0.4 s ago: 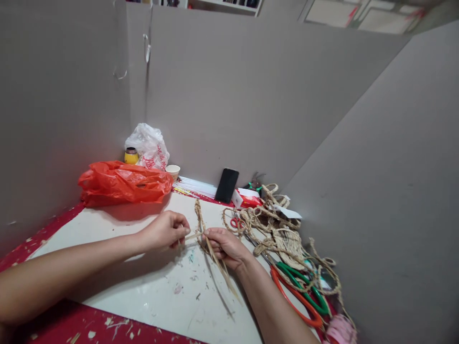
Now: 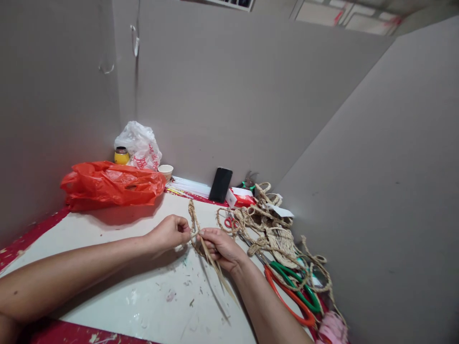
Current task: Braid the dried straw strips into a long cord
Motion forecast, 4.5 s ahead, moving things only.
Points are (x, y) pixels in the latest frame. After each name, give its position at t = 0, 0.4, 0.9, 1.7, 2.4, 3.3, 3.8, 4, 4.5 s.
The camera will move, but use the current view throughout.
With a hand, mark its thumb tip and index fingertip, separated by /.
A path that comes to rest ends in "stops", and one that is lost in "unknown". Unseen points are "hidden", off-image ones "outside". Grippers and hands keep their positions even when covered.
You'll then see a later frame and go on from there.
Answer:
left hand: (193, 237)/(189, 239) (199, 239)/(195, 234) (198, 237)/(195, 238) (198, 241)/(190, 245) (197, 239)/(191, 243) (198, 236)/(190, 242) (192, 238)/(193, 247) (190, 242)/(192, 250) (191, 256)/(195, 252)
right hand: (198, 233)/(202, 241) (198, 233)/(202, 241) (196, 234)/(199, 242) (193, 242)/(199, 252) unknown

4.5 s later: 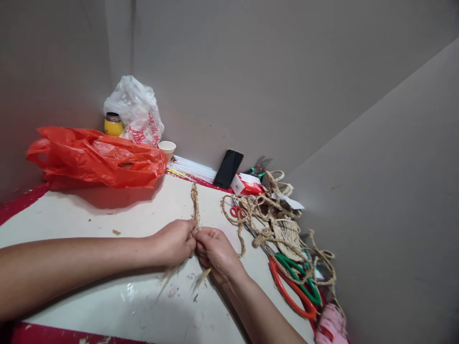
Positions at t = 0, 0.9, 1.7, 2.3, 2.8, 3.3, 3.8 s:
left hand: (195, 249)/(199, 244) (198, 229)/(196, 238) (196, 232)/(192, 240) (193, 232)/(187, 238) (197, 236)/(189, 237) (201, 233)/(192, 237) (199, 232)/(188, 236)
right hand: (192, 229)/(203, 245) (198, 229)/(197, 240) (195, 236)/(194, 248) (193, 238)/(193, 254) (203, 230)/(210, 250) (193, 225)/(198, 239) (193, 226)/(198, 236)

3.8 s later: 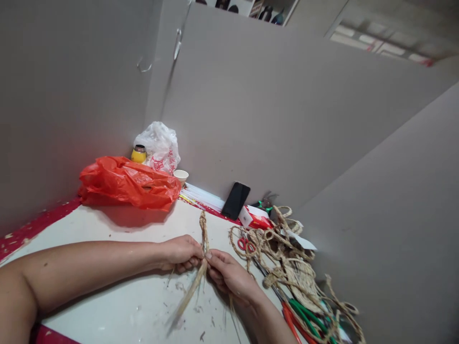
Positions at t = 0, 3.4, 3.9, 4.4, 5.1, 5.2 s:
red plastic bag: (129, 184) (133, 201) stops
left hand: (211, 258)/(199, 261) (139, 181)/(137, 181) unknown

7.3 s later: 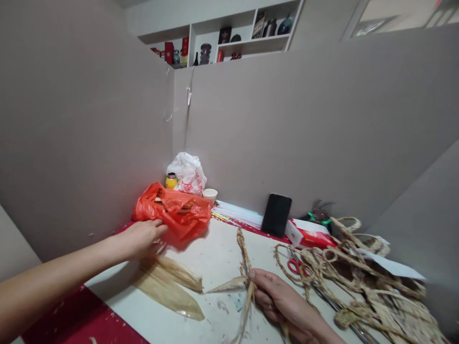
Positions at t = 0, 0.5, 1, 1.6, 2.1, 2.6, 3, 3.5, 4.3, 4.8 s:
red plastic bag: (174, 214) (175, 199) (172, 203) (175, 202) (173, 201) stops
long narrow dried husk: (178, 273) (178, 273) (178, 273) (178, 273) (178, 273) (178, 273) (178, 273) (155, 254) (156, 239) (162, 222)
wide dried husk: (168, 293) (168, 293) (168, 293) (168, 293) (168, 293) (168, 293) (168, 293) (166, 262) (173, 242) (173, 242)
left hand: (162, 243)/(166, 233) (183, 193)/(182, 186) (177, 193)/(173, 190) (187, 216)/(191, 199) (180, 196)/(180, 190) unknown

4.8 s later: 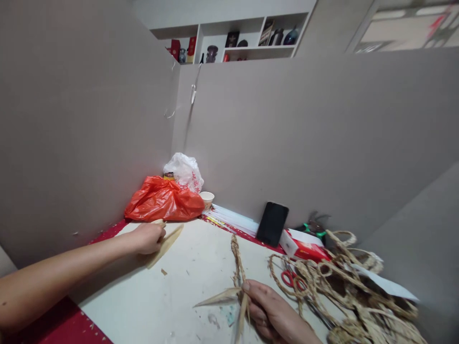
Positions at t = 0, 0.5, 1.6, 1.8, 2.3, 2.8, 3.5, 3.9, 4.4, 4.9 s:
braided straw cord: (240, 276) (241, 279) (242, 267) (239, 269) (239, 271) (238, 271) (237, 282) (237, 277) (240, 274) (240, 273)
long narrow dried husk: (154, 224) (132, 235) stops
wide dried husk: (166, 246) hidden (216, 310) (216, 325) (210, 328) (216, 329) (200, 244) (163, 228) (169, 246) (169, 246)
right hand: (241, 281)/(250, 296) (241, 281)/(251, 296) (243, 275)/(249, 294) (241, 277)/(250, 298) (238, 280)/(245, 298) (236, 278)/(248, 298) (234, 284)/(248, 305) (235, 282)/(248, 303) (240, 274)/(241, 288) (240, 276)/(237, 288)

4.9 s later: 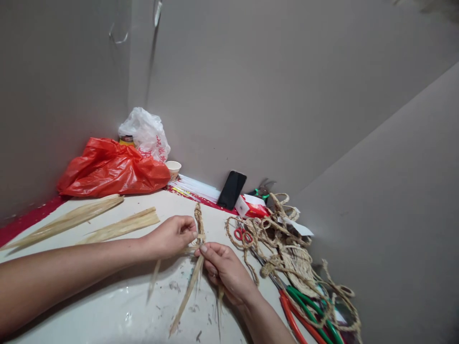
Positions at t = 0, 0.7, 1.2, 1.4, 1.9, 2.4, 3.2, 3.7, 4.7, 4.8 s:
left hand: (196, 235)/(194, 239) (201, 247)/(202, 253) (198, 250)/(198, 256) (197, 247)/(200, 247) (198, 255)/(200, 263) (199, 251)/(199, 261) (194, 252)/(197, 259) (199, 258)/(201, 261) (197, 252)/(203, 247) (198, 256)/(203, 252)
right hand: (201, 244)/(197, 254) (203, 243)/(197, 254) (202, 244)/(197, 257) (200, 245)/(197, 260) (199, 247)/(198, 263) (200, 248)/(198, 262) (196, 253)/(206, 269) (193, 248)/(198, 273) (196, 250)/(199, 267) (197, 249)/(200, 269)

